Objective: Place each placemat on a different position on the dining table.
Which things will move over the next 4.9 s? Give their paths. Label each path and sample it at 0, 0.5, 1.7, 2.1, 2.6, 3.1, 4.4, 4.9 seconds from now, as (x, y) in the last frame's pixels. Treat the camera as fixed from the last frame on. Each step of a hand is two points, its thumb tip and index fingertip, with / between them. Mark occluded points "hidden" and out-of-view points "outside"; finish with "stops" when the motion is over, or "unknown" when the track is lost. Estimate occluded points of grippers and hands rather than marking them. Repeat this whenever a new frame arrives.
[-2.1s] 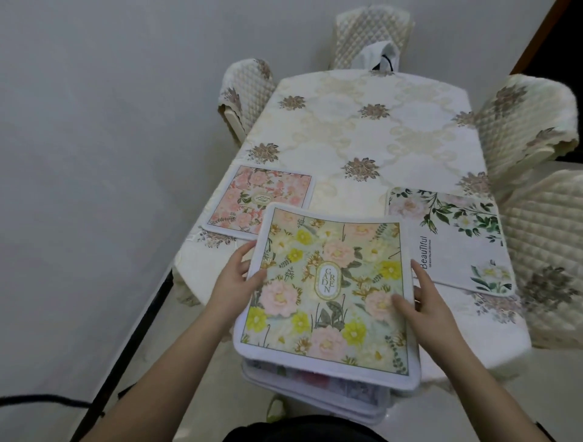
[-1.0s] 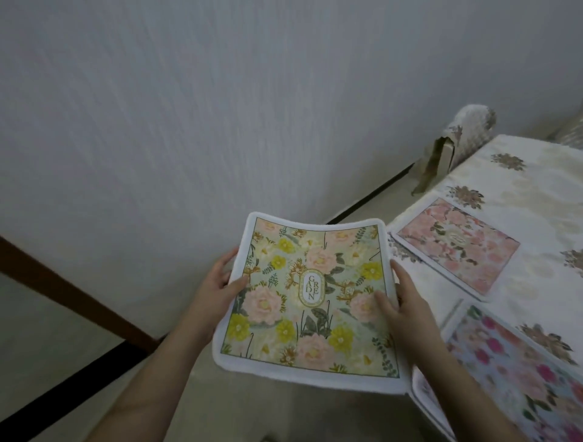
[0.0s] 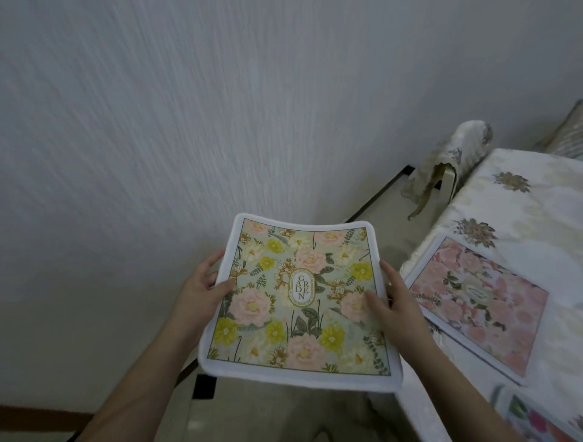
green placemat with yellow and pink flowers: (302, 289) (307, 226) (373, 156) (385, 141) (414, 131) (445, 122) (520, 147) (531, 175)
left hand: (236, 281)/(229, 251) (257, 214)/(255, 191) (338, 136)/(342, 120) (353, 128)/(358, 112) (384, 118)/(389, 107) (416, 108)/(420, 97) (510, 131)/(529, 127) (532, 158)/(552, 157)
right hand: (366, 290)/(379, 261) (359, 226)/(369, 205) (411, 170)/(429, 160) (421, 152)/(438, 141) (449, 140)/(468, 133) (479, 132)/(498, 126) (530, 166)/(556, 172) (530, 193)/(554, 200)

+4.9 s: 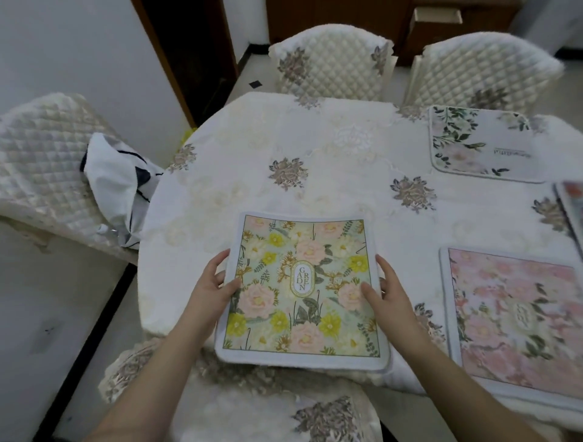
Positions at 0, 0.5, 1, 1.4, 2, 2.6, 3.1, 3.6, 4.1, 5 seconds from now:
green placemat with yellow and pink flowers: (302, 280) (319, 283) (321, 290) stops
left hand: (240, 278)/(233, 251) (264, 272)/(262, 249) (259, 278)/(267, 259) (260, 283)/(267, 266) (288, 265)/(291, 242) (315, 255)/(315, 234) (281, 248)/(280, 225) (306, 299)/(308, 274) (294, 318)/(301, 290) (288, 308)/(291, 283)
right hand: (361, 281)/(373, 253) (378, 293)/(389, 279) (379, 307)/(390, 291) (379, 309)/(387, 294) (354, 276)/(357, 259) (328, 253)/(339, 234) (378, 263)/(390, 244) (317, 307)/(327, 284) (335, 327)/(339, 299) (372, 329)/(384, 306)

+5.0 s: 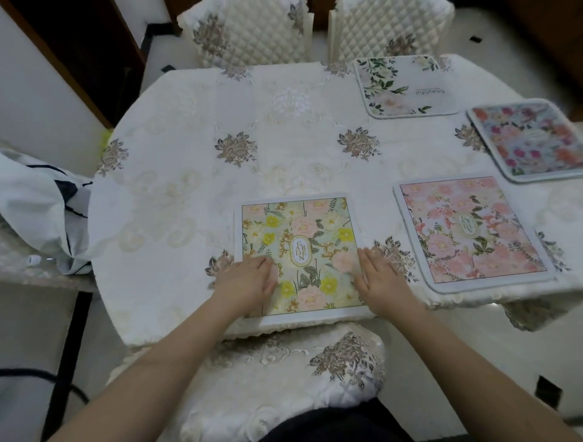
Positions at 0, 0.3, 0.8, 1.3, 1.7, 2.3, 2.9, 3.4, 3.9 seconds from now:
left hand: (276, 275)/(271, 253) (314, 279)/(311, 251) (405, 279)/(403, 252) (563, 294)/(560, 264) outside outside outside outside outside
right hand: (356, 270)/(360, 247) (378, 280)/(384, 253) (504, 321)/(511, 296) outside outside outside outside outside outside

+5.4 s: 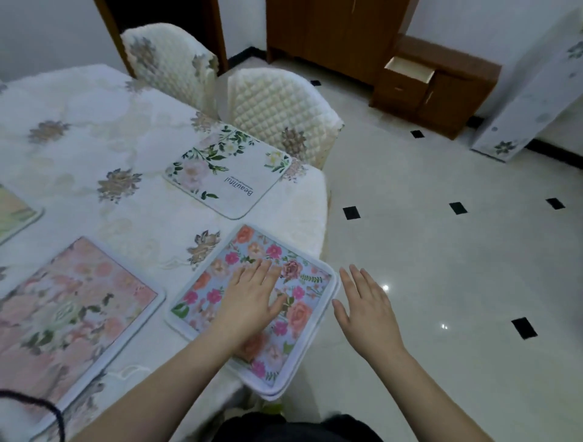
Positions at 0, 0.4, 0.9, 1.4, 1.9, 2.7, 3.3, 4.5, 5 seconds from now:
blue placemat with pink and orange roses: (255, 301) (255, 301) (255, 301) (255, 301) (255, 301) (259, 295) (263, 293) (286, 225) (401, 133)
left hand: (281, 296)/(270, 277) (247, 287)/(233, 266) (239, 308)/(208, 301) (245, 334)/(214, 325) (252, 334)/(221, 328) (260, 356)/(236, 341) (223, 332)/(195, 327) (221, 244)/(189, 232) (353, 119)/(327, 99)
right hand: (337, 300)/(345, 279) (295, 267)/(292, 243) (282, 265)/(269, 244) (273, 283)/(256, 262) (278, 288)/(260, 269) (277, 289)/(270, 244) (274, 243)/(268, 220) (330, 190)/(325, 158) (460, 113)/(458, 84)

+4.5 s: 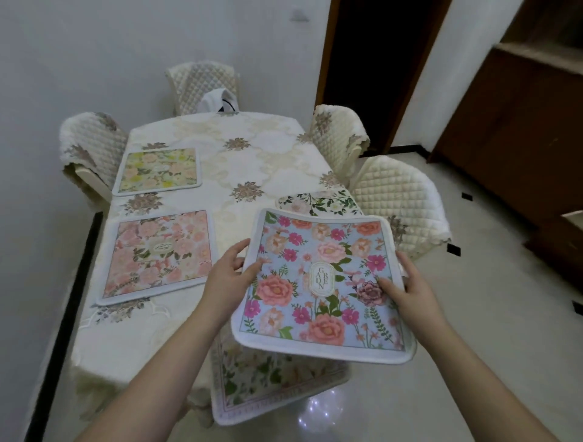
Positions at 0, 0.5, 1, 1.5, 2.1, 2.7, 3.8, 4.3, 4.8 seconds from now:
blue placemat with pink and orange roses: (322, 280) (479, 265) outside outside outside outside (509, 69) (456, 63) (405, 52)
left hand: (263, 258)/(251, 237) (421, 224)/(407, 199) outside outside outside outside (488, 60)/(479, 52) (436, 61)/(426, 54) (389, 47)/(382, 40)
right hand: (377, 276)/(391, 248) (571, 283)/outside outside outside outside outside (541, 65)/(541, 58) (481, 54)/(479, 47) (424, 48)/(421, 42)

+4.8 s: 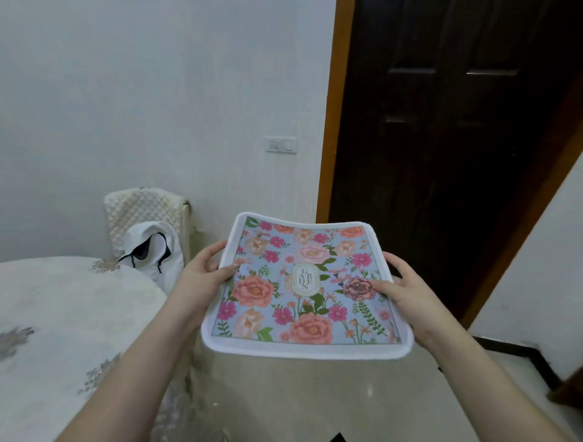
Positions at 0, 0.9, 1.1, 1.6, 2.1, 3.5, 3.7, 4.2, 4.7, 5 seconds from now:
blue placemat with pink and orange roses: (305, 280) (261, 216) (234, 213) (179, 208) (148, 209) (22, 342) (13, 367) (11, 399) stops
left hand: (240, 267)/(234, 244) (219, 217)/(209, 207) (192, 217)/(183, 207) (135, 214)/(125, 207) (105, 222)/(88, 220) outside outside outside outside outside
right hand: (367, 281)/(376, 254) (294, 211)/(294, 199) (266, 208)/(266, 197) (210, 204)/(209, 193) (176, 204)/(170, 197) (70, 312)/(60, 318) (63, 329)/(54, 338) (64, 351)/(61, 359) (63, 351)/(76, 347) (12, 369)/(29, 363)

